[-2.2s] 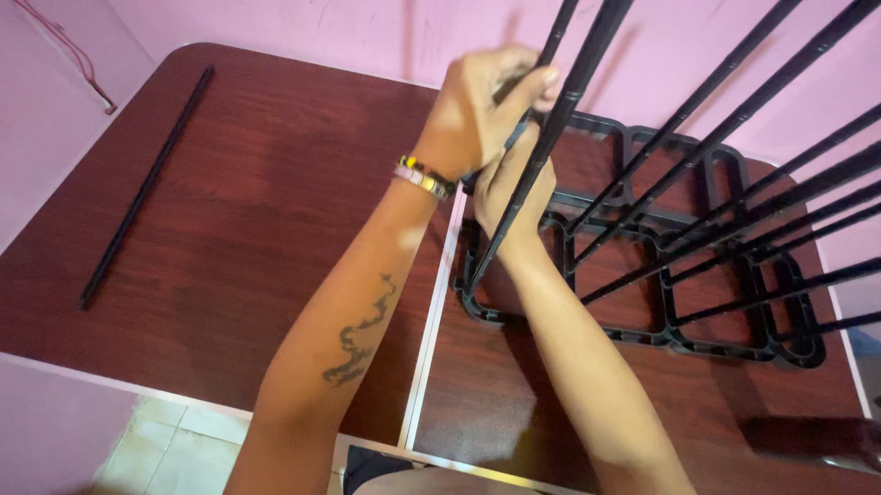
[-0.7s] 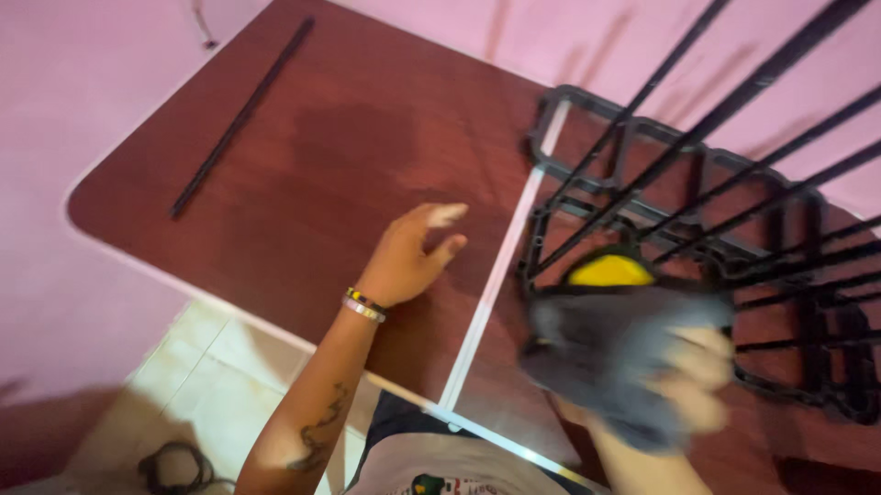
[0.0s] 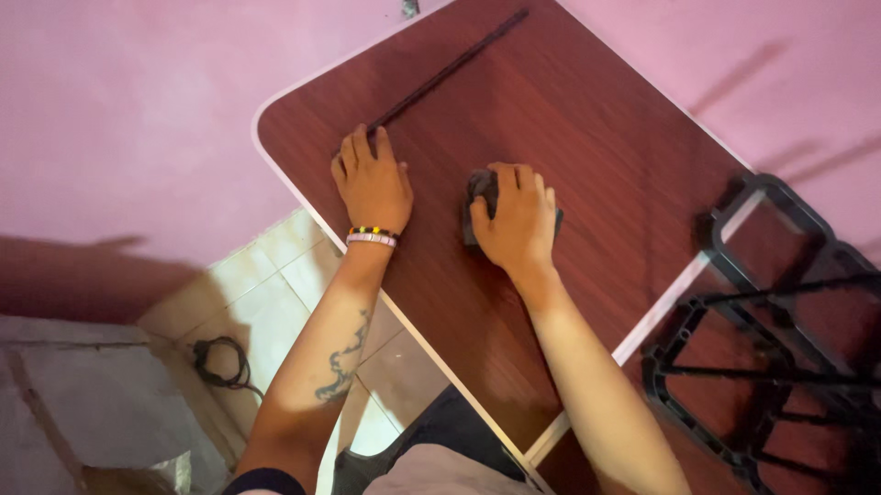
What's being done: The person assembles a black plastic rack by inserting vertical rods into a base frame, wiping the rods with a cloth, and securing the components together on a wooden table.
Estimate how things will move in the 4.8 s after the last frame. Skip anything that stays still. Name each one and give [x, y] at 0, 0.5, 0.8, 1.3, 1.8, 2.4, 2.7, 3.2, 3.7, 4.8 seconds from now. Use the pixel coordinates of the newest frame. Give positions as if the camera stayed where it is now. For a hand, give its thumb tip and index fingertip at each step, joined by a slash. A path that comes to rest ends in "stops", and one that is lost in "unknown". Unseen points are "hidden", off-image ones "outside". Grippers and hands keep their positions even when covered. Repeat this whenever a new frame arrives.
black plastic rod: [443, 74] [477, 79] [607, 92] [800, 141] outside outside outside outside outside outside
gray and yellow cloth: [498, 209] [497, 207] [508, 192] stops
left hand: [403, 166]/[381, 131] [417, 151]/[418, 137] [534, 174]/[535, 158] [663, 227]/[672, 213] [683, 258]/[685, 246] [662, 289]/[666, 282] [656, 301]/[676, 289] [676, 298]/[681, 287] [669, 292]/[668, 277] [657, 309]/[675, 289]
right hand: [481, 201]/[494, 170] [524, 167]/[524, 164] [576, 169]/[580, 152] [786, 365]/[770, 358] [717, 248]/[725, 230] [731, 282]/[734, 269] [730, 284]/[733, 274] [724, 288]/[728, 280] [705, 281]/[708, 274] [660, 324]/[667, 309]

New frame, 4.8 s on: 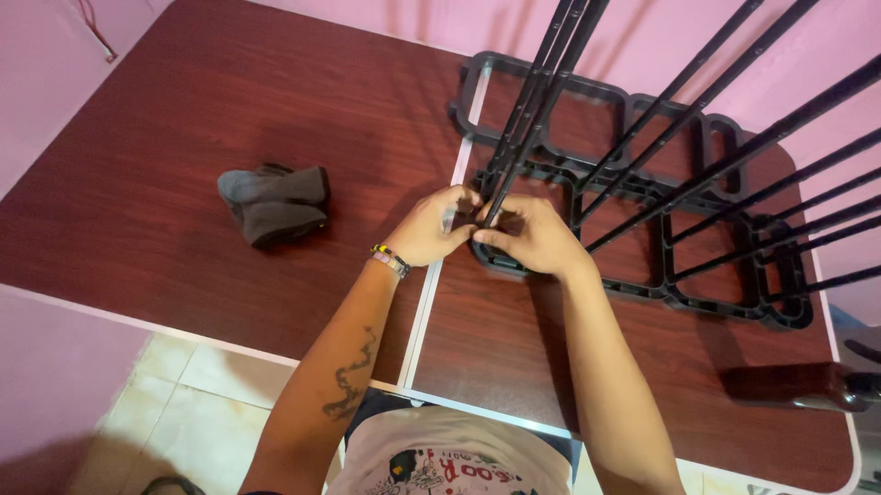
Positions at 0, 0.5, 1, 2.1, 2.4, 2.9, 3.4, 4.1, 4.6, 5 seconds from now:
black plastic rod: [531, 104] [531, 104] [531, 104] [531, 104] [531, 104] [531, 104] [531, 104] [531, 104] [531, 104] [511, 81]
gray and yellow cloth: [275, 203] [275, 203] [394, 192] [516, 250] [516, 238] [520, 261] [516, 240] [516, 215] [530, 175] [501, 163]
left hand: [473, 229]/[476, 205] [403, 212]/[398, 192] [397, 244]/[403, 201] [519, 226]/[514, 201] [515, 231]/[508, 194] [529, 254]/[521, 216] [517, 257]/[506, 201] [507, 220]/[499, 202] [439, 156]/[451, 143] [480, 158]/[494, 129]
right hand: [477, 241]/[477, 225] [486, 252]/[502, 244] [486, 272]/[505, 258] [534, 231]/[537, 218] [532, 217]/[534, 210] [520, 236]/[530, 231] [540, 213]/[543, 209] [519, 219]/[535, 218] [547, 180]/[555, 145] [498, 170]/[507, 143]

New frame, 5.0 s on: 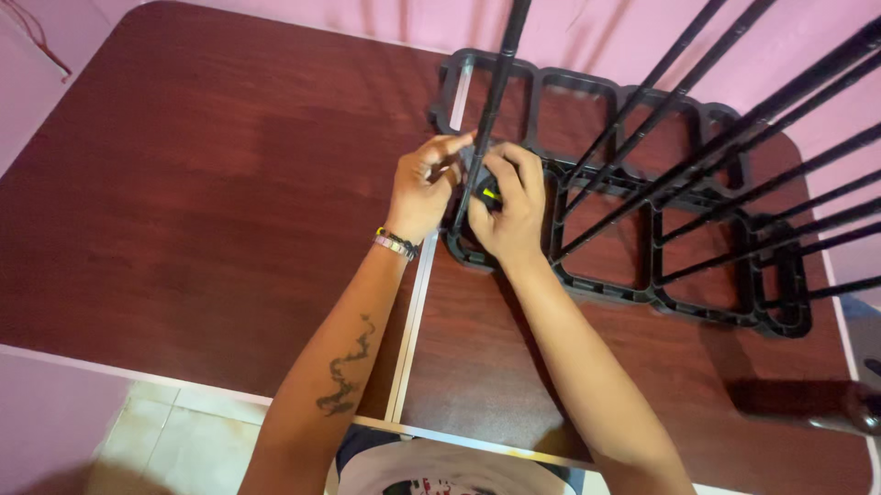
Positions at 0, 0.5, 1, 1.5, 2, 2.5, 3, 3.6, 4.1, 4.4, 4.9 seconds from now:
gray and yellow cloth: [485, 183] [491, 170] [508, 156] [504, 164] [502, 164] [504, 171] [512, 162] [490, 185] [491, 185] [503, 174] [501, 185]
left hand: [460, 167]/[473, 135] [466, 171]/[470, 154] [469, 170]/[469, 157] [472, 172]/[471, 163] [476, 168]/[467, 127] [476, 168]/[482, 129] [474, 167]/[483, 126] [468, 172]/[478, 153] [459, 173]/[475, 143] [473, 174]/[479, 150] [473, 175]/[477, 154]
right hand: [481, 182]/[489, 154] [487, 168]/[495, 143] [499, 143]/[506, 131] [497, 147]/[503, 137] [495, 148]/[499, 138] [494, 155]/[495, 140] [500, 150]/[506, 134] [489, 185]/[487, 160] [486, 183]/[486, 168] [499, 174]/[500, 162] [489, 183]/[492, 166]

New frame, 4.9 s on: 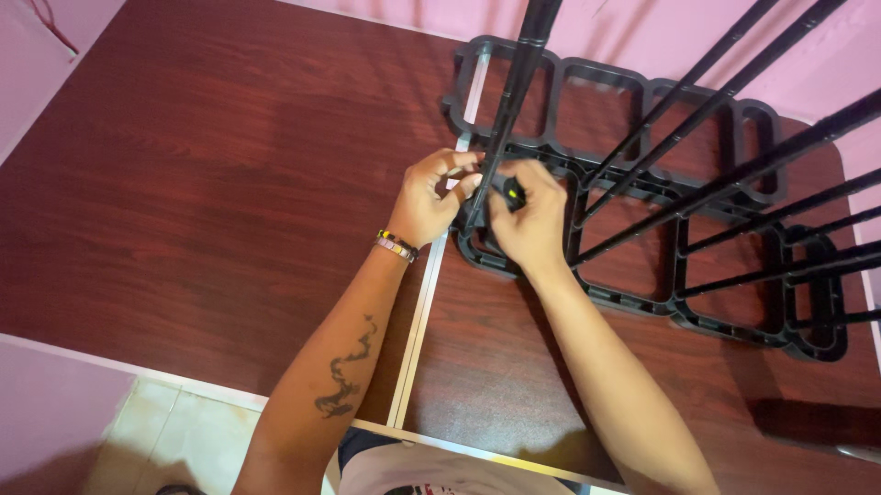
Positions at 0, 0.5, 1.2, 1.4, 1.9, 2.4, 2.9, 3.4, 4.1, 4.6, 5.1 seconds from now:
gray and yellow cloth: [507, 190] [501, 197] [498, 202] [520, 169] [497, 197] [501, 192] [494, 195] [497, 189] stops
left hand: [478, 178]/[482, 156] [472, 185]/[479, 166] [467, 184]/[479, 165] [469, 183]/[477, 166] [452, 187]/[475, 163] [468, 190]/[474, 169] [464, 191]/[472, 163] [465, 191]/[472, 166] [466, 189]/[472, 161] stops
right hand: [494, 187]/[497, 170] [494, 196]/[498, 176] [498, 206]/[493, 184] [528, 177]/[530, 155] [485, 214]/[484, 192] [497, 193]/[500, 173] [484, 202]/[487, 188] [488, 180]/[493, 176] [485, 189]/[490, 181] [483, 191]/[490, 175] [484, 186]/[491, 170]

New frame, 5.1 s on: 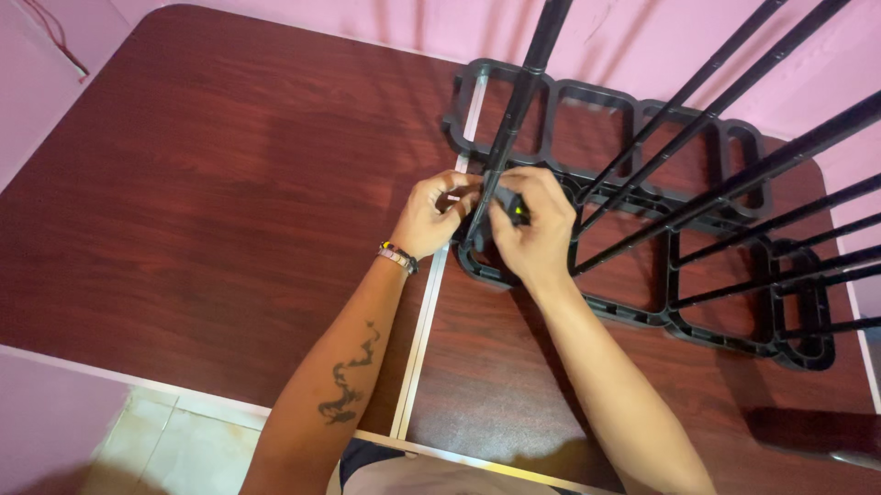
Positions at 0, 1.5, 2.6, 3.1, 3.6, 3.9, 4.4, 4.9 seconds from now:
black plastic rod: [511, 118] [522, 103] [554, 79] [549, 82] [543, 86] [539, 88] [557, 90] [552, 89]
gray and yellow cloth: [509, 206] [507, 207] [550, 182] [555, 176] [535, 180] [545, 170] [563, 165] [543, 170]
left hand: [473, 198]/[484, 183] [473, 195]/[482, 183] [509, 158]/[519, 129] [511, 154]/[518, 126] [504, 145]/[511, 121] [504, 152]/[513, 117] [517, 152]/[530, 122] [512, 148]/[524, 118]
right hand: [494, 202]/[500, 186] [494, 199]/[501, 184] [537, 172]/[549, 159] [535, 160]/[548, 149] [523, 169]/[533, 149] [532, 158]/[542, 138] [544, 149]/[559, 135] [530, 159]/[540, 137]

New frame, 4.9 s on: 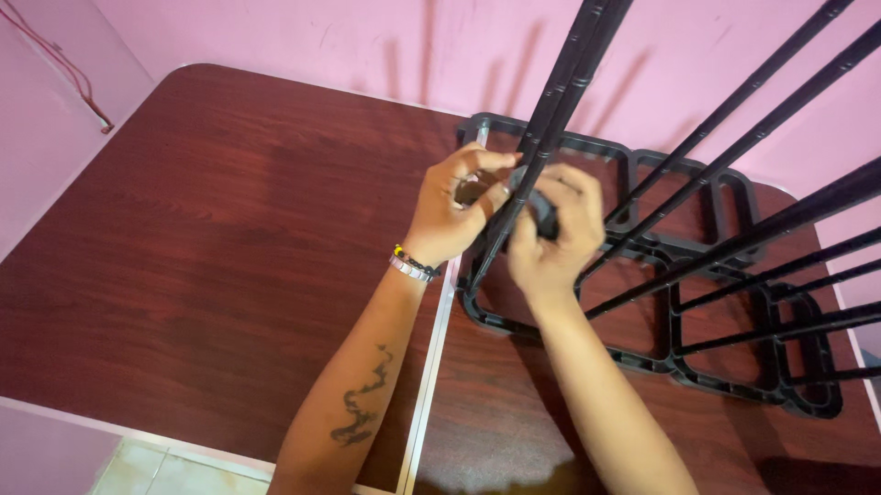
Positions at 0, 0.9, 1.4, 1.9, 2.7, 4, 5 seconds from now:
black plastic rod: [541, 135] [539, 121] [545, 116] [551, 115] [554, 112] [574, 106] [556, 84]
gray and yellow cloth: [535, 208] [542, 207] [553, 203] [556, 197] [576, 166] [598, 140] [602, 107]
left hand: [506, 187]/[516, 160] [512, 188]/[512, 176] [515, 189]/[517, 172] [518, 188]/[536, 123] [521, 192]/[541, 135] [520, 189]/[542, 132] [524, 135]/[531, 68]
right hand: [523, 197]/[532, 178] [529, 190]/[540, 173] [540, 184]/[552, 170] [542, 182]/[554, 164] [559, 154]/[567, 132] [591, 127]/[602, 110] [581, 95]/[590, 58]

